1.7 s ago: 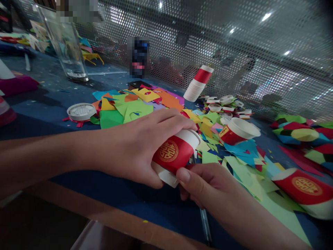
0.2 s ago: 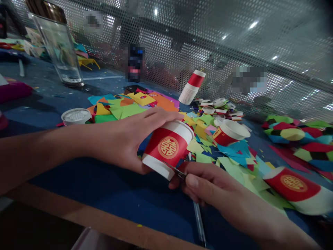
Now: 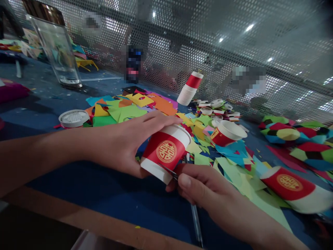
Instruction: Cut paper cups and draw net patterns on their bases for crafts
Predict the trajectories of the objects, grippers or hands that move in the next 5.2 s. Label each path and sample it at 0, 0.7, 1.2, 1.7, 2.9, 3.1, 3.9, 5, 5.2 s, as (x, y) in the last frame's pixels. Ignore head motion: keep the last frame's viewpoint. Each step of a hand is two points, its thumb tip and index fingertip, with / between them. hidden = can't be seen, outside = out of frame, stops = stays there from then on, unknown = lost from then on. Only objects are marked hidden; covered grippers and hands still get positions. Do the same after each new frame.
red and white paper cup: (166, 152) (168, 154) (167, 154) (163, 158) (169, 151) (169, 151) (168, 152) (162, 154) (162, 154)
left hand: (154, 179)/(184, 124) (156, 180)/(187, 124) (155, 182)/(188, 124) (146, 174)/(185, 125) (159, 174)/(182, 120) (158, 170)/(180, 120) (157, 174)/(183, 122) (153, 158)/(184, 128) (154, 159)/(187, 129)
right hand: (172, 172)/(170, 198) (166, 175)/(185, 201) (162, 173)/(185, 200) (159, 182)/(178, 202) (173, 169)/(181, 197) (174, 166)/(183, 197) (172, 170)/(188, 198) (153, 170)/(174, 194) (153, 172)/(176, 196)

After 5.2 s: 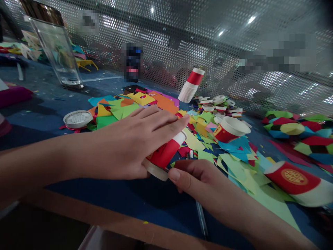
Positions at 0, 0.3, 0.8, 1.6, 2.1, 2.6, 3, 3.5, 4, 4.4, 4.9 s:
red and white paper cup: (166, 152) (173, 143) (173, 142) (173, 146) (170, 143) (171, 147) (170, 147) (168, 151) (168, 149) (167, 150) (167, 152)
left hand: (159, 157)/(191, 127) (164, 169)/(196, 103) (157, 157)/(187, 114) (161, 165)/(187, 119) (160, 160)/(188, 117) (157, 160)/(191, 121) (158, 160)/(190, 119) (157, 162)/(191, 122) (156, 159)/(194, 122) (160, 156)/(188, 126) (160, 160)/(188, 127)
right hand: (159, 169)/(182, 192) (180, 163)/(190, 192) (181, 161)/(173, 180) (179, 171)/(188, 177) (171, 170)/(181, 171) (165, 170)/(180, 185) (166, 168)/(187, 189) (161, 166)/(178, 190) (161, 167)/(179, 187) (158, 169)/(167, 184) (159, 173)/(168, 188)

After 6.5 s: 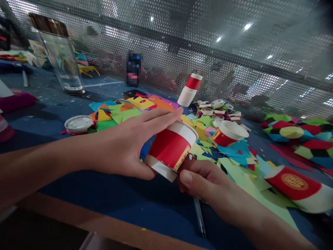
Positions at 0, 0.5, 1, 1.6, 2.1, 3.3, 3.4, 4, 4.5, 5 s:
red and white paper cup: (171, 149) (170, 151) (165, 135) (177, 131) (171, 133) stops
round white paper cup base: hidden hidden (157, 152) (162, 136) (166, 136) (178, 172) (178, 175) (174, 187) (174, 186) (172, 184)
dark thread snips: (178, 174) (173, 172) (195, 169) (207, 149) (217, 145) hidden hidden hidden (220, 152) (220, 152)
clear pen with black tip: (198, 209) (198, 209) (198, 209) (198, 209) (198, 209) (198, 209) (198, 209) (213, 192) (229, 185) (221, 190)
left hand: (152, 161)/(188, 113) (154, 163)/(191, 117) (155, 149)/(180, 113) (164, 127)/(163, 123) (165, 130)/(159, 129) (166, 203)/(183, 182) (166, 196)/(177, 192) (165, 198)/(174, 173) (161, 196)/(181, 162) (159, 192)/(182, 163)
right hand: (173, 171)/(191, 192) (166, 174)/(186, 194) (185, 153)/(184, 176) (205, 129)/(195, 150) (227, 123)/(209, 145) (210, 137)/(214, 139) (213, 143)/(216, 141) (208, 168)/(205, 175) (182, 178)/(188, 183) (178, 189)/(186, 195)

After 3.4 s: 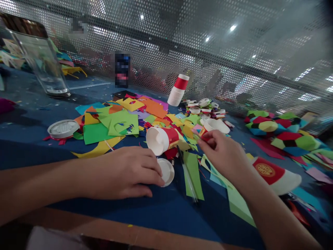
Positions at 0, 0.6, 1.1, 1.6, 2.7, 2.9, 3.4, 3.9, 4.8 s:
round white paper cup base: (164, 172) (160, 183) (159, 182) (158, 181) (161, 181) (161, 182) (158, 181) (161, 180) (161, 181)
clear pen with black tip: (189, 178) (188, 185) (205, 183) (200, 188) (210, 181) (210, 183) (202, 176) (211, 180) (216, 179)
left hand: (152, 192)/(162, 188) (151, 194)/(160, 170) (149, 193)/(166, 160) (147, 190)/(166, 161) (153, 189)/(164, 169) (150, 192)/(164, 165) (152, 196)/(170, 161) (152, 192)/(170, 158) (152, 191)/(170, 156)
right hand: (197, 140)/(201, 138) (189, 163)/(188, 170) (167, 174)/(173, 179) (163, 185)/(170, 190) (170, 166)/(177, 174) (168, 168)/(176, 176) (166, 189)/(172, 188) (172, 172)/(179, 179) (172, 174)/(181, 180)

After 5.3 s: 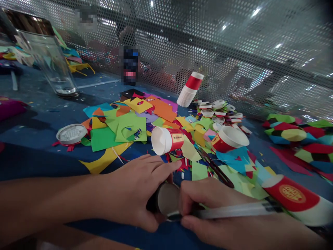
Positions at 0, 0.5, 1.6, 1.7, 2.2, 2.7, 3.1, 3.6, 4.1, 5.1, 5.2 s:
clear pen with black tip: (225, 212) (222, 220) (224, 205) (223, 203) (225, 217) (223, 211) (223, 206) (226, 198) (223, 201) (225, 200) (223, 197)
left hand: (156, 211)/(183, 172) (162, 218)/(181, 170) (158, 225)/(166, 189) (159, 224)/(165, 188) (156, 223)/(163, 192) (156, 225)/(162, 192) (156, 221)/(164, 192) (157, 221)/(165, 192) (157, 217)/(165, 192) (157, 216)/(164, 193) (157, 212)/(165, 192)
right hand: (184, 221)/(191, 224) (178, 194)/(185, 202) (178, 194)/(193, 198) (177, 190)/(190, 196) (183, 210)/(197, 214) (180, 190)/(188, 201) (178, 189)/(188, 199) (186, 191)/(196, 201) (180, 192)/(189, 202) (183, 195)/(195, 204) (183, 195)/(196, 204)

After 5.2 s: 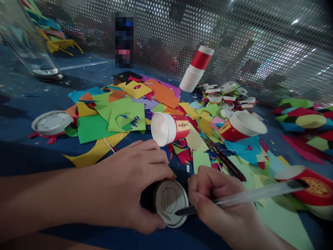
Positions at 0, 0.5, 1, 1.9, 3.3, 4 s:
round white paper cup base: (172, 203) (172, 204) (172, 204) (172, 204) (166, 200) (166, 200)
clear pen with black tip: (242, 198) (245, 199) (247, 191) (246, 192) (235, 209) (233, 208)
left hand: (158, 212)/(168, 189) (158, 213)/(168, 190) (155, 212)/(171, 188) (158, 214)/(171, 191) (157, 220)/(179, 168) (155, 226)/(178, 169)
right hand: (190, 192)/(207, 205) (188, 185)/(203, 199) (193, 179)/(206, 193) (189, 189)/(207, 200) (177, 193)/(191, 202) (180, 191)/(196, 201)

